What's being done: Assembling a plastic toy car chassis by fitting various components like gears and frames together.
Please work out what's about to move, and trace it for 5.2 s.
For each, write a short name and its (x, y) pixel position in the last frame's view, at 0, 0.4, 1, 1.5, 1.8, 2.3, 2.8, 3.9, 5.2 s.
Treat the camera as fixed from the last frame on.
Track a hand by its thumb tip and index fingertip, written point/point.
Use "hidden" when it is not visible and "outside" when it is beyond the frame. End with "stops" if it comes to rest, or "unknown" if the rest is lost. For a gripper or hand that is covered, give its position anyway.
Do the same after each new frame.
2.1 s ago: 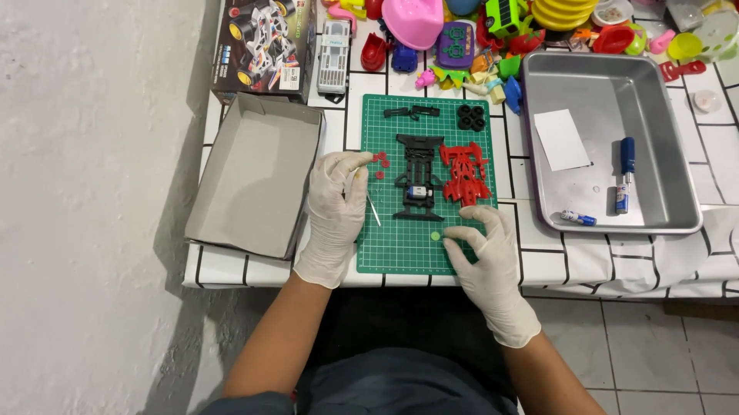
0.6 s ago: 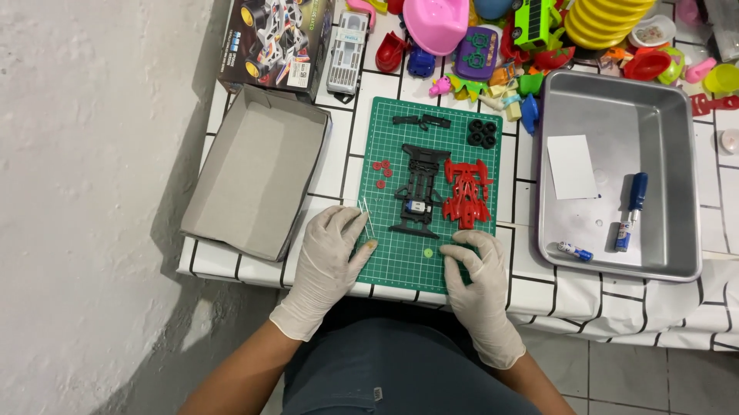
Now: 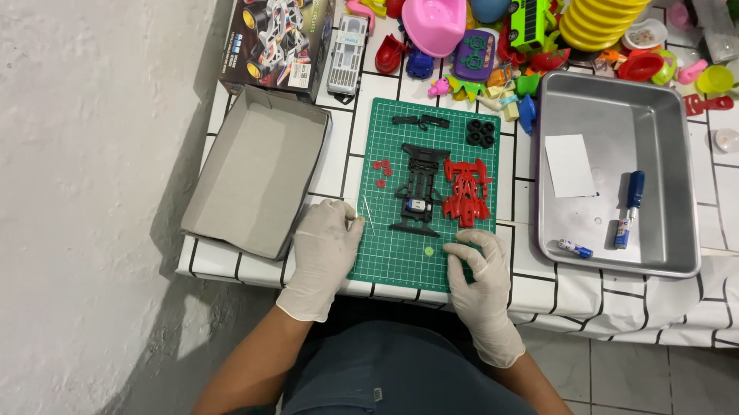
thin metal axle: (359, 219) (369, 223) hidden hidden hidden (444, 212) (447, 241) hidden hidden
black toy wheel: (475, 126) (475, 126) (475, 126) (470, 124) (468, 119) (431, 210) (436, 245) (428, 258) (463, 252)
left hand: (364, 222)/(352, 221) (365, 208)/(364, 209) (484, 133)/(490, 119) (462, 129)/(468, 118) (465, 132)/(475, 107) (436, 219)/(443, 198) (448, 252)/(454, 234) (436, 270)/(447, 251) (410, 144)/(409, 144)
right hand: (451, 251)/(445, 246) (465, 249)/(460, 242) (558, 134)/(554, 133) (522, 152)/(521, 141) (509, 155)/(510, 145) (451, 220)/(446, 216) (453, 246)/(447, 241) (437, 258)/(430, 256) (464, 255)/(468, 244)

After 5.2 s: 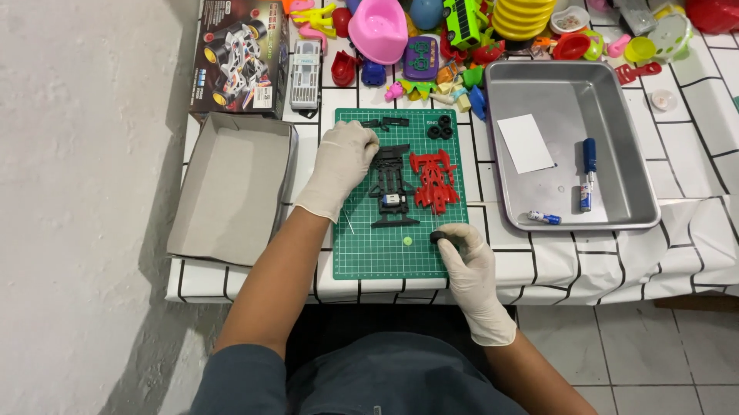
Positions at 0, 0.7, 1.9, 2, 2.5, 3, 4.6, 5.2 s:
black toy car chassis with motor: (391, 184) (386, 189) (359, 232) (357, 231) (369, 231) (371, 231) (356, 227) (356, 227)
thin metal axle: hidden hidden (401, 260) (402, 262) (402, 260) (399, 252) (397, 242) (397, 242)
black toy wheel: (438, 237) (439, 241) (412, 282) (412, 283) (411, 280) (404, 271) (401, 260) (401, 260)
left hand: (374, 147)/(374, 148) (370, 160)/(365, 158) (337, 249)/(304, 214) (350, 244)/(326, 204) (389, 255)/(385, 209) (388, 255)/(386, 209) outside/(334, 412) (365, 378)/(367, 391)
right hand: (438, 240)/(440, 229) (437, 243)/(440, 233) (412, 282)/(411, 270) (411, 285)/(409, 271) (411, 282)/(409, 268) (403, 272)/(403, 264) (425, 252)/(423, 232) (420, 251)/(422, 243)

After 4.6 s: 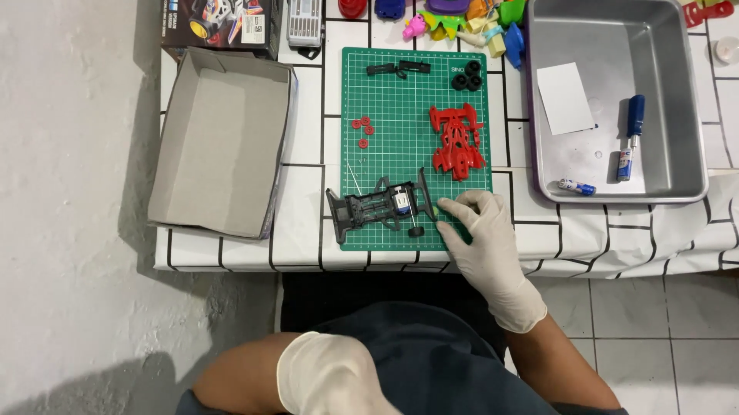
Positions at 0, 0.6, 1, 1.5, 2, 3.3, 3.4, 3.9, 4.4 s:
black toy car chassis with motor: (380, 206) (380, 206) (380, 206) (380, 206) (380, 206) (414, 210) (414, 211) (416, 213) (412, 204)
small light green gear: (436, 212) (437, 216) (447, 241) (425, 245) (410, 184) hidden hidden hidden (406, 186)
left hand: (339, 395)/(340, 379) (379, 362)/(382, 377) (437, 264)/(449, 248) (416, 242)/(424, 235) (406, 181)/(405, 182) (404, 185)/(402, 191) (405, 185)/(402, 192) (405, 185)/(405, 190) (405, 196)/(404, 175)
right hand: (442, 222)/(442, 201) (437, 221)/(439, 213) (435, 238)/(436, 236) (427, 243)/(419, 248) (417, 243)/(421, 223) (421, 234)/(421, 225) (421, 233)/(421, 225) (421, 231)/(421, 222) (427, 225)/(428, 213)

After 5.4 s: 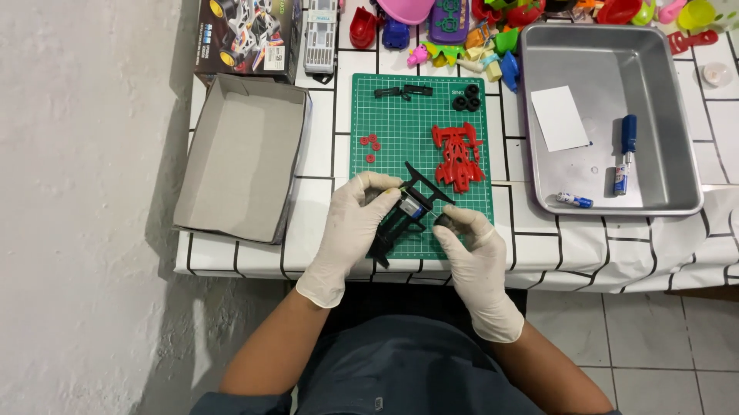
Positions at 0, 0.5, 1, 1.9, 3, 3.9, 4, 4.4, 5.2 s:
black toy car chassis with motor: (403, 216) (405, 232) (413, 255) (409, 267) (419, 185) (394, 127) (392, 128) (375, 117) (386, 107)
thin metal axle: (431, 214) (442, 215) (456, 219) hidden hidden hidden hidden hidden hidden
black toy wheel: (443, 222) (458, 220) (473, 220) (467, 229) hidden hidden hidden hidden hidden
black toy wheel: (473, 104) (473, 104) (473, 104) (473, 104) (473, 104) (472, 105) (472, 105) (458, 104) (429, 148)
small light green gear: (403, 195) (406, 207) hidden hidden (455, 194) (416, 154) (415, 156) (405, 147) (413, 149)
left hand: (399, 191)/(399, 180) (406, 203)/(403, 183) (412, 221)/(410, 197) (423, 230)/(414, 189) (379, 206)/(368, 179) (400, 113)/(424, 113) (395, 116)/(420, 115) (383, 114)/(409, 107) (394, 119)/(413, 107)
right hand: (433, 230)/(445, 207) (448, 228)/(459, 205) (463, 235)/(473, 205) (461, 242)/(474, 211) (440, 218)/(446, 187) (471, 109)/(465, 95) (469, 108)/(465, 96) (464, 108)/(456, 94) (429, 156)/(428, 136)

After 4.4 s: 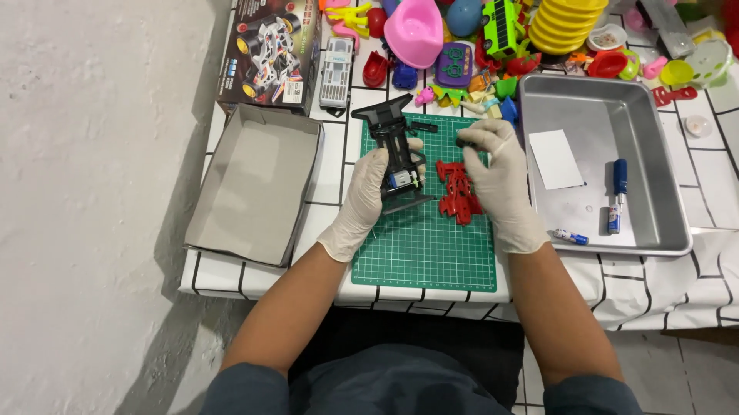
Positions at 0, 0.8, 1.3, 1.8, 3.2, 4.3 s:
black toy car chassis with motor: (396, 153) (403, 154) (404, 154) (406, 157) stops
black toy wheel: (463, 142) (435, 180) (436, 180) (436, 181) (433, 187) (441, 175)
small light green gear: (415, 180) (422, 182) (422, 181) (423, 183) (424, 189) (429, 178)
left hand: (396, 148)/(420, 143) (406, 153)/(423, 143) (413, 156)/(428, 146) (418, 158)/(431, 148) (422, 168)/(427, 165) (417, 152)/(421, 151)
right hand: (469, 146)/(462, 133) (436, 188)/(435, 170) (442, 184)/(437, 168) (441, 183)/(438, 169) (430, 197)/(433, 180) (437, 182)/(437, 166)

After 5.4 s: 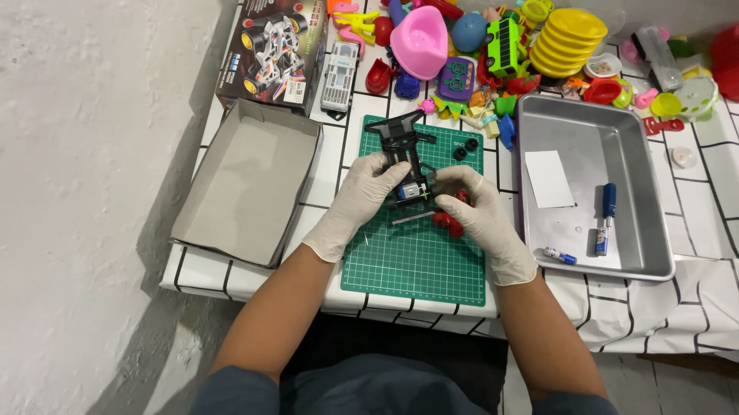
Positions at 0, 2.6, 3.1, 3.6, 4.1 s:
black toy car chassis with motor: (405, 168) (410, 176) (417, 213) (413, 221) (414, 226)
black toy wheel: (391, 199) (393, 210) (401, 242) (396, 245) (396, 246)
black toy wheel: (436, 190) (437, 203) (442, 241) (435, 247) (436, 247)
small light green gear: (425, 190) (426, 201) (434, 239) (427, 245) (427, 244)
left hand: (419, 163)/(422, 162) (415, 176)/(420, 169) (426, 213)/(415, 199) (413, 215)/(399, 209) (367, 213)/(375, 204)

